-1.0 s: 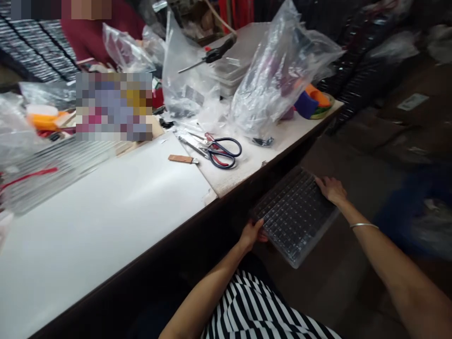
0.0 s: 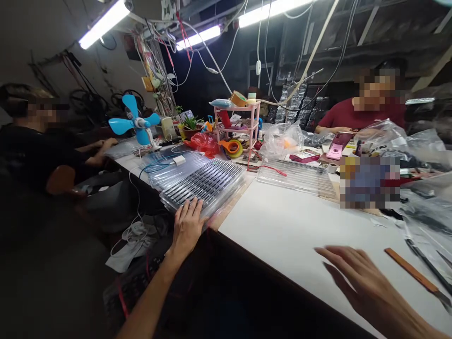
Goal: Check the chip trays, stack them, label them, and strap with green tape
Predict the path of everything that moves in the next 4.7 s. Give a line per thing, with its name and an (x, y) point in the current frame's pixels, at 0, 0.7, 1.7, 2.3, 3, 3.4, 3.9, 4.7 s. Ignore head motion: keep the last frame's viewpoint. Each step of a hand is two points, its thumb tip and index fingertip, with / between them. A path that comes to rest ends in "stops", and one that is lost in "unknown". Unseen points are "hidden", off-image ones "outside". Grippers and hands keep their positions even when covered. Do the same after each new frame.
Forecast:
clear tray of black chips with white markings: (205, 183) (198, 198) (291, 228) (303, 237) (298, 234) (301, 232) stops
clear ribbed plastic tray lid: (205, 182) (198, 197) (291, 226) (304, 235) (298, 232) (301, 230) stops
left hand: (207, 214)/(203, 199) (157, 208)/(158, 193) (244, 192)/(240, 202) (254, 213)/(253, 204) (251, 216)/(255, 211) (252, 225)/(255, 211) (250, 215)/(254, 206) (250, 218)/(250, 220)

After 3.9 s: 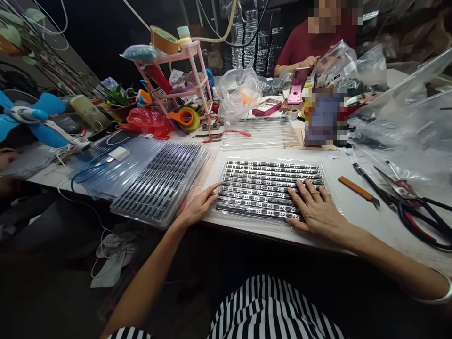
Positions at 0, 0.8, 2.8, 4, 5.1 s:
clear ribbed plastic tray lid: (270, 189) (271, 188) (276, 189) (360, 162) (362, 142)
left hand: (218, 195)/(221, 183) (219, 197)/(220, 198) (216, 200)/(219, 189) (227, 215)/(229, 205) (251, 194)/(243, 173)
right hand: (286, 217)/(289, 189) (289, 205)/(282, 189) (331, 191)/(334, 179) (392, 204)/(387, 195) (397, 208)/(400, 199)

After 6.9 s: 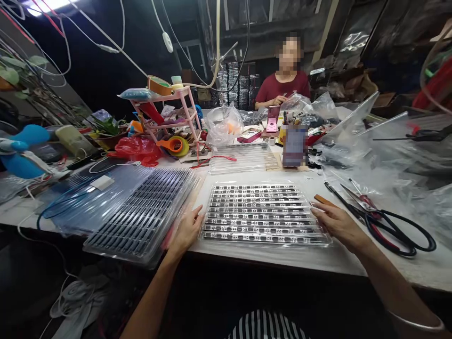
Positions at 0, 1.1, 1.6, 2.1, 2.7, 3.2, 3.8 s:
clear tray of black chips with white markings: (261, 213) (264, 250) (261, 249) (255, 225) (258, 223) (258, 220) (261, 216)
clear ribbed plastic tray lid: (261, 211) (265, 247) (262, 247) hidden hidden hidden hidden
clear ribbed tray lid with green sticker: hidden hidden hidden (257, 225) (259, 221) (259, 217) (138, 194)
left hand: (204, 213)/(204, 205) (198, 257)/(210, 238) (195, 236)/(204, 225) (210, 198)/(204, 212) (207, 222)/(204, 212) (210, 218)/(208, 211) (105, 236)/(81, 231)
right hand: (310, 207)/(305, 206) (336, 246)/(315, 224) (339, 256)/(323, 237) (300, 194)/(311, 209) (312, 224)/(313, 214) (306, 224)/(300, 212) (328, 222)/(321, 210)

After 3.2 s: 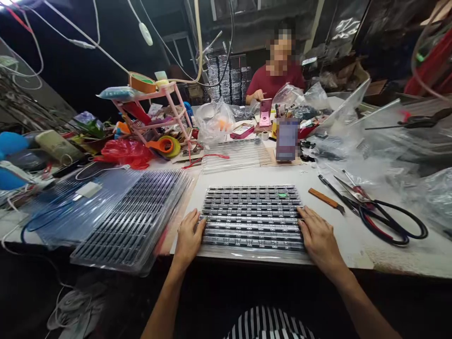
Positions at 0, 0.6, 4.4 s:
clear ribbed tray lid with green sticker: (253, 217) (127, 199) (139, 210)
left hand: (204, 219)/(203, 212) (91, 247)/(65, 243) (199, 220)/(200, 206)
right hand: (302, 220)/(296, 208) (323, 218)/(316, 206) (355, 216)/(346, 210)

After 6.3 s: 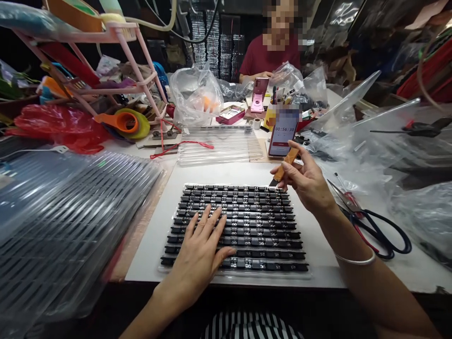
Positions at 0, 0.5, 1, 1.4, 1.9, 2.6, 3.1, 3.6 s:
orange-handled knife: (284, 167) (318, 170) (336, 163) (341, 162) (337, 163) (356, 252) (337, 250) (334, 251)
left hand: (232, 246)/(228, 216) (267, 257)/(260, 213) (277, 260)/(274, 215) (278, 259)/(274, 214) (241, 240)/(235, 209) (190, 272)/(172, 235) (191, 270)/(176, 237) (185, 248)/(171, 216)
right hand: (282, 164)/(287, 144) (311, 170)/(317, 149) (324, 167)/(333, 143) (328, 166)/(337, 141) (326, 167)/(334, 144) (346, 241)/(357, 226) (328, 239)/(346, 222) (323, 239)/(347, 221)

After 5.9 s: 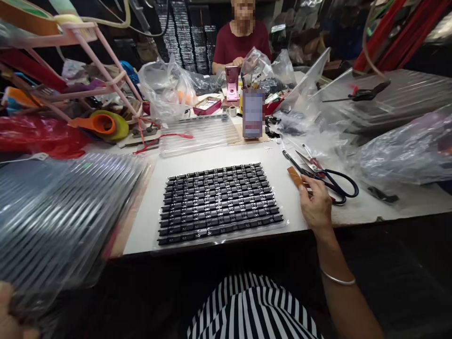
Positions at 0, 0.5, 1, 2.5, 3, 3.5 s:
clear ribbed tray lid with green sticker: hidden (11, 195) (223, 201) (214, 196) (214, 196) hidden
clear tray of black chips: (71, 218) (71, 218) (71, 218) (71, 249) (138, 251) (220, 196)

